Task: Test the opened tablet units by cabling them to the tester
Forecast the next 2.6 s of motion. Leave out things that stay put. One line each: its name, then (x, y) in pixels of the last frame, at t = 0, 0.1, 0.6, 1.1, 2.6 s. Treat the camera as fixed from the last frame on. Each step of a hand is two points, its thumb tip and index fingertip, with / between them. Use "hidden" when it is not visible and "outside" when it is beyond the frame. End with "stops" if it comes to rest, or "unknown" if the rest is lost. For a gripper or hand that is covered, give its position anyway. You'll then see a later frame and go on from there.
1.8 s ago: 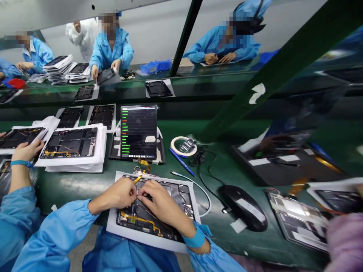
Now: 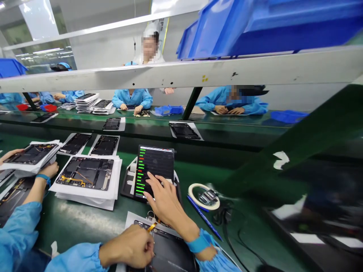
orange ribbon cable: (152, 226) (152, 226) (151, 222) (146, 215) (146, 215)
white USB cable: (227, 255) (227, 255) (232, 270) outside outside
left hand: (146, 256)/(148, 259) (146, 256)/(149, 260) (155, 254)/(151, 249) (191, 234)/(191, 237) (194, 230)/(199, 233)
right hand: (147, 193)/(146, 183) (147, 192)/(145, 183) (190, 200)/(186, 199) (198, 219)/(197, 221) outside

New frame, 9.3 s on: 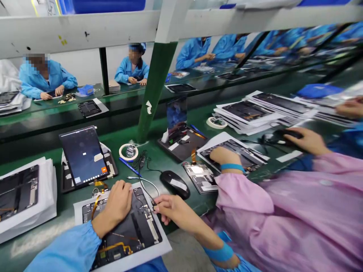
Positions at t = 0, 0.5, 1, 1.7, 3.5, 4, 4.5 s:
black cable with plug: (149, 195) (149, 194) (148, 194) (151, 201) (149, 205) (149, 203) (148, 202)
left hand: (130, 191)/(130, 190) (131, 189)/(129, 193) (130, 190)/(134, 190) (130, 188)/(135, 189) (134, 198)/(136, 200) (134, 197)/(137, 199) (133, 195)/(137, 197)
right hand: (152, 208)/(153, 204) (152, 208)/(153, 204) (151, 207)/(155, 202) (154, 216)/(150, 206) unknown

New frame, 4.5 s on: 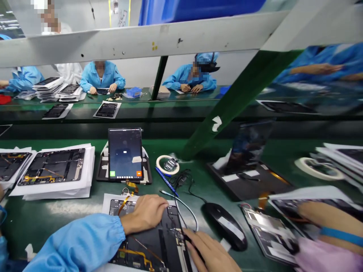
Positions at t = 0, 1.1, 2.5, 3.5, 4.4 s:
blue pen: (167, 181) (167, 181) (167, 181) (193, 201) (191, 189)
black cable with plug: (183, 221) (189, 204) (195, 222) hidden hidden
left hand: (165, 206)/(168, 209) (136, 199)/(138, 184) (120, 222)/(122, 224) (170, 231)/(169, 215) (169, 233)/(169, 215)
right hand: (191, 246)/(183, 233) (171, 203)/(169, 205) (125, 225)/(125, 226) (176, 202)/(182, 209) (176, 192)/(183, 203)

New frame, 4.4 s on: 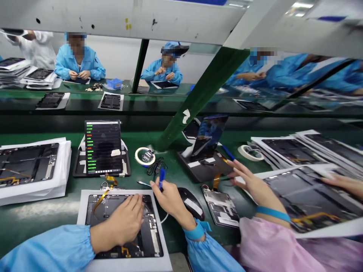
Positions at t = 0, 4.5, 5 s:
opened tablet on white sheet: (26, 165) hidden (121, 236)
orange ribbon cable: (101, 199) (107, 204) (109, 191)
blue pen: (162, 178) (140, 183) (140, 183)
left hand: (144, 221)/(144, 204) (87, 225)/(90, 229) (98, 198)/(100, 200)

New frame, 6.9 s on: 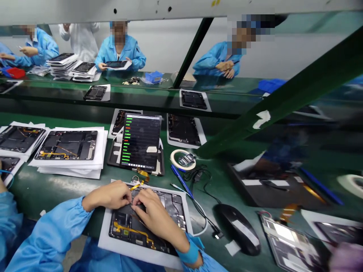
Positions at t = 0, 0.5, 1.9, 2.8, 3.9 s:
orange ribbon cable: (136, 187) (137, 187) (135, 188) (134, 185) (130, 180)
white USB cable: (200, 207) (200, 207) (200, 207) hidden (263, 256)
left hand: (126, 202)/(128, 208) (126, 204)/(127, 209) (126, 205)/(127, 209) (130, 205)/(130, 207) (165, 184)/(164, 186)
right hand: (134, 206)/(134, 208) (134, 207)/(135, 208) (134, 205)/(134, 209) (137, 163)/(135, 155) (190, 190)/(187, 191)

